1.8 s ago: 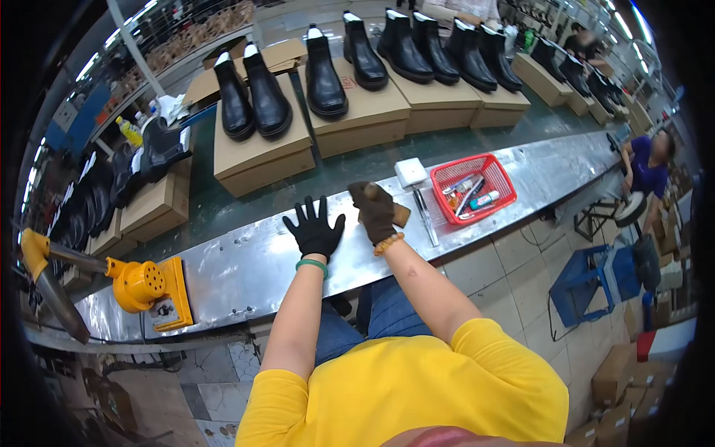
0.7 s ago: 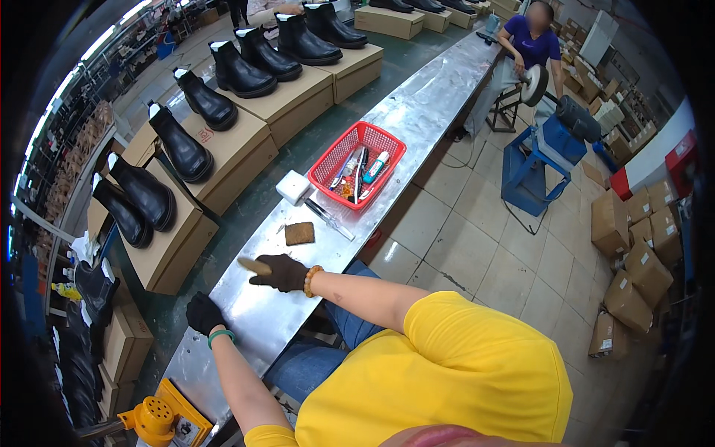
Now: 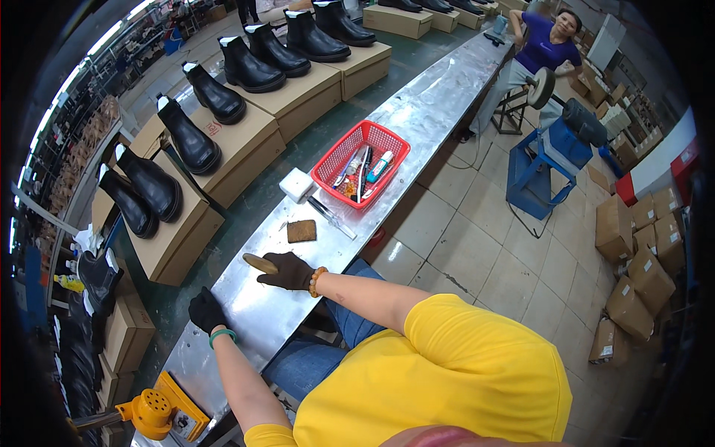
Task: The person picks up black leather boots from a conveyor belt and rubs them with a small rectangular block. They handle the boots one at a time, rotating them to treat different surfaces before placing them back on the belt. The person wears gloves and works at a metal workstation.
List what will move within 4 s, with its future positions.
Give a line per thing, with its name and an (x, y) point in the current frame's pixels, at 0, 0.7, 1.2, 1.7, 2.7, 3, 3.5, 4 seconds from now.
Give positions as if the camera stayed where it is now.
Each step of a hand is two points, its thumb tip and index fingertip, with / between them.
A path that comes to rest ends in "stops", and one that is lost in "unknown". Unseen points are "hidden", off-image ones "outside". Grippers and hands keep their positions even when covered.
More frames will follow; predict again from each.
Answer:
wooden rubbing stick: (261, 264) (258, 270) (258, 273) (256, 278) (279, 266) (286, 266) (282, 270) (276, 265)
black leather ankle boot: (99, 277) (99, 277) (99, 277) (99, 277) (99, 277) (96, 278) (90, 279) (100, 311)
left hand: (204, 288)/(206, 298) (203, 292)/(204, 300) (204, 294)/(206, 303) (203, 300)/(205, 307) (123, 292)/(107, 296) (123, 268)/(109, 257) (98, 253)/(89, 251) (75, 313)/(72, 310)
right hand: (259, 279)/(264, 267) (258, 286)/(260, 272) (258, 288)/(261, 274) (255, 293)/(253, 277) (272, 284)/(273, 269) (276, 282)/(277, 269) (274, 281)/(274, 271) (268, 282)/(269, 267)

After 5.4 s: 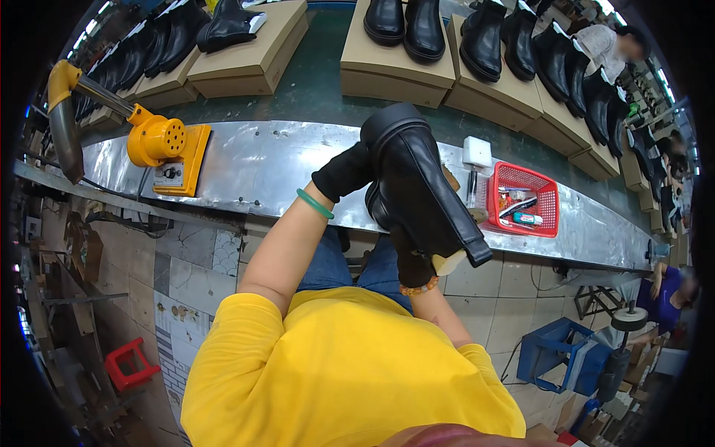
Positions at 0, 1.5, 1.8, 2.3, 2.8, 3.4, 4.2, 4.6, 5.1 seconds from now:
wooden rubbing stick: hidden (371, 195) (372, 194) (372, 163) (431, 102) (452, 102) (379, 224) (412, 210) (438, 195)
black leather ankle boot: (419, 184) (115, 211) (116, 210) (196, 204) (382, 184) (393, 192) (283, 155) (300, 168) (326, 163)
left hand: (377, 148)/(393, 135) (100, 214)/(110, 205) (104, 213)/(107, 205) (179, 187)/(205, 163) (363, 130)/(387, 133) (380, 134)/(402, 139) (267, 136)/(298, 123) (251, 150)/(277, 136) (270, 146)/(293, 138)
right hand: (389, 230)/(400, 212) (355, 221)/(357, 205) (362, 217)/(358, 206) (361, 157)/(365, 155) (496, 65)/(468, 86) (471, 61)/(465, 99) (371, 208)/(368, 209) (399, 199)/(406, 178) (425, 181)/(439, 155)

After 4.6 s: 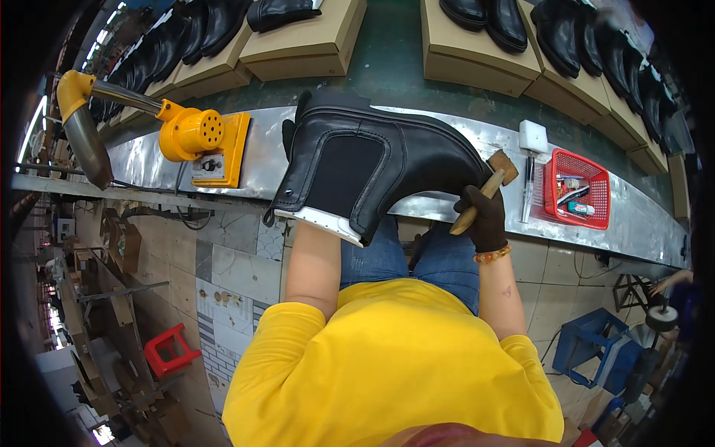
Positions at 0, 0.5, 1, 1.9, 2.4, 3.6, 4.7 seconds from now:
wooden rubbing stick: (478, 201) (507, 188) (518, 148) (452, 172) (454, 197) (511, 217) (501, 210)
black leather ankle boot: (371, 162) (398, 159) (430, 150) (332, 132) (320, 149) (443, 182) (435, 177)
left hand: (302, 138)/(330, 122) (325, 133)/(349, 124) (401, 182)/(381, 117) (315, 128)/(320, 95) (284, 135)/(305, 127) (363, 219)/(357, 172) (362, 210)/(356, 170)
right hand: (467, 190)/(470, 166) (496, 174)/(506, 145) (490, 137)/(515, 91) (455, 142)/(450, 132) (451, 167)/(444, 154) (512, 191)/(493, 171) (499, 181)/(493, 161)

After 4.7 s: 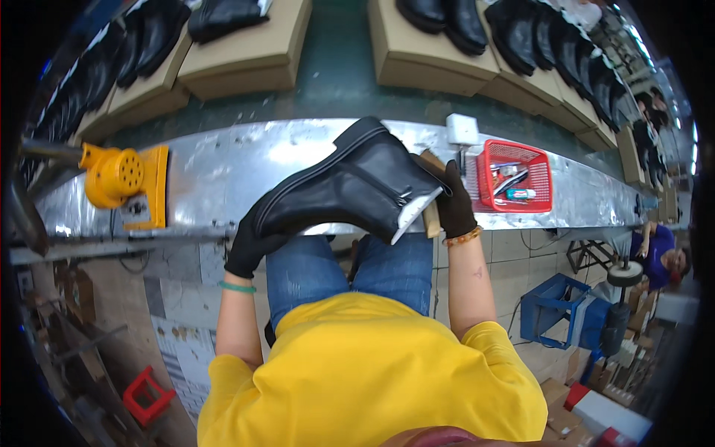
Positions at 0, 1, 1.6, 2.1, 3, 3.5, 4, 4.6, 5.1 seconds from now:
wooden rubbing stick: (431, 210) (356, 219) (366, 231) (371, 232) (332, 57) (322, 71) (311, 88) (368, 155) (396, 192)
black leather ankle boot: (355, 188) (403, 116) (379, 114) (377, 115) outside outside outside stops
black leather ankle boot: (228, 17) (228, 17) (226, 10) (196, 11) (220, 53) (241, 48) (246, 83) (288, 146) (307, 174)
left hand: (285, 235)/(275, 193) (336, 192)/(329, 192) (262, 20)/(268, 1) outside (191, 50)/(169, 39) (233, 87)/(213, 76) (194, 130)/(190, 119) (212, 223)/(210, 184) (242, 241)/(235, 201)
right hand: (426, 181)/(417, 161) (353, 184)/(378, 170) (352, 196)/(377, 173) (360, 202)/(378, 180) (324, 34)/(342, 31) (316, 28)/(334, 8) (301, 47)/(299, 51) (333, 140)/(339, 116) (376, 155)/(379, 140)

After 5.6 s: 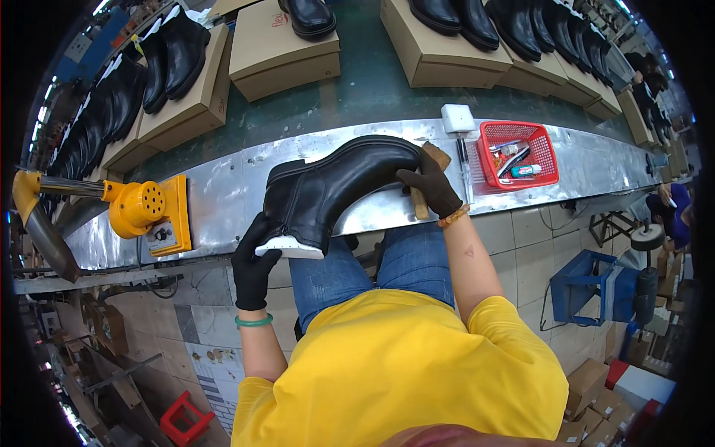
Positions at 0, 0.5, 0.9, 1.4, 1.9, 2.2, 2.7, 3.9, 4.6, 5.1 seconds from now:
wooden rubbing stick: (419, 199) (418, 207) (411, 242) (440, 186) (395, 162) (382, 162) (383, 178) (362, 232) (411, 166) (423, 168)
black leather ankle boot: (330, 192) (321, 183) (321, 194) (302, 199) (299, 197) (299, 191) (318, 186) (277, 198) (350, 176) (414, 198)
left hand: (279, 251)/(265, 219) (295, 221)/(247, 196) (306, 204)/(327, 189) (292, 203)/(307, 196) (298, 206)/(305, 195) (301, 196)/(303, 188) (321, 193)/(273, 189) (250, 223)/(299, 175) (317, 190)/(317, 158) (382, 224)/(374, 178)
right hand: (397, 171)/(397, 153) (394, 181)/(398, 167) (383, 219)/(406, 185) (448, 155)/(446, 144) (412, 112)/(403, 122) (377, 116)/(378, 127) (380, 141)/(380, 148) (340, 253)/(330, 205) (394, 131)/(383, 111) (464, 138)/(441, 124)

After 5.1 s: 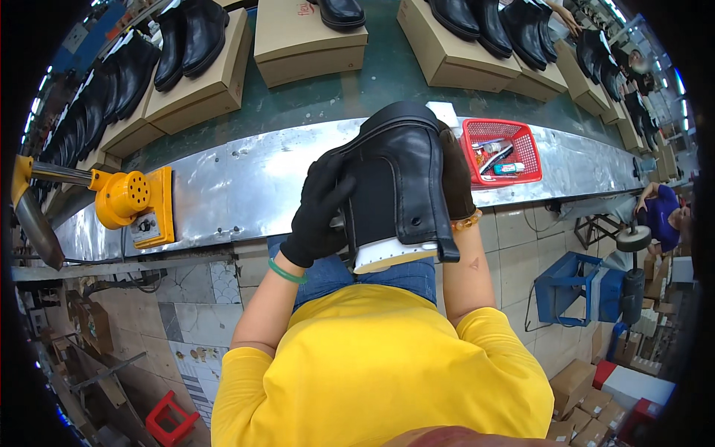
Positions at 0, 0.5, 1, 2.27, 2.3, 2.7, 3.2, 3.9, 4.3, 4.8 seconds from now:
wooden rubbing stick: (401, 159) (413, 161) hidden (399, 199) (395, 199) (389, 211) (387, 205) stops
black leather ankle boot: (391, 188) (336, 159) (384, 191) (315, 137) (312, 134) (278, 15) (320, 2) outside stops
left hand: (361, 216)/(352, 169) (321, 206)/(316, 175) (311, 198)/(299, 138) (330, 174)/(303, 140) (329, 170)/(300, 138) (289, 21)/(258, 21) (335, 36)/(303, 16) (337, 135)/(320, 116) stops
right hand: (443, 130)/(421, 118) (406, 121)/(402, 128) (459, 159)/(428, 153) (389, 157)/(376, 149) (383, 159)/(372, 151) (375, 181)/(370, 174) (371, 184)/(366, 179) (365, 178)/(365, 181) stops

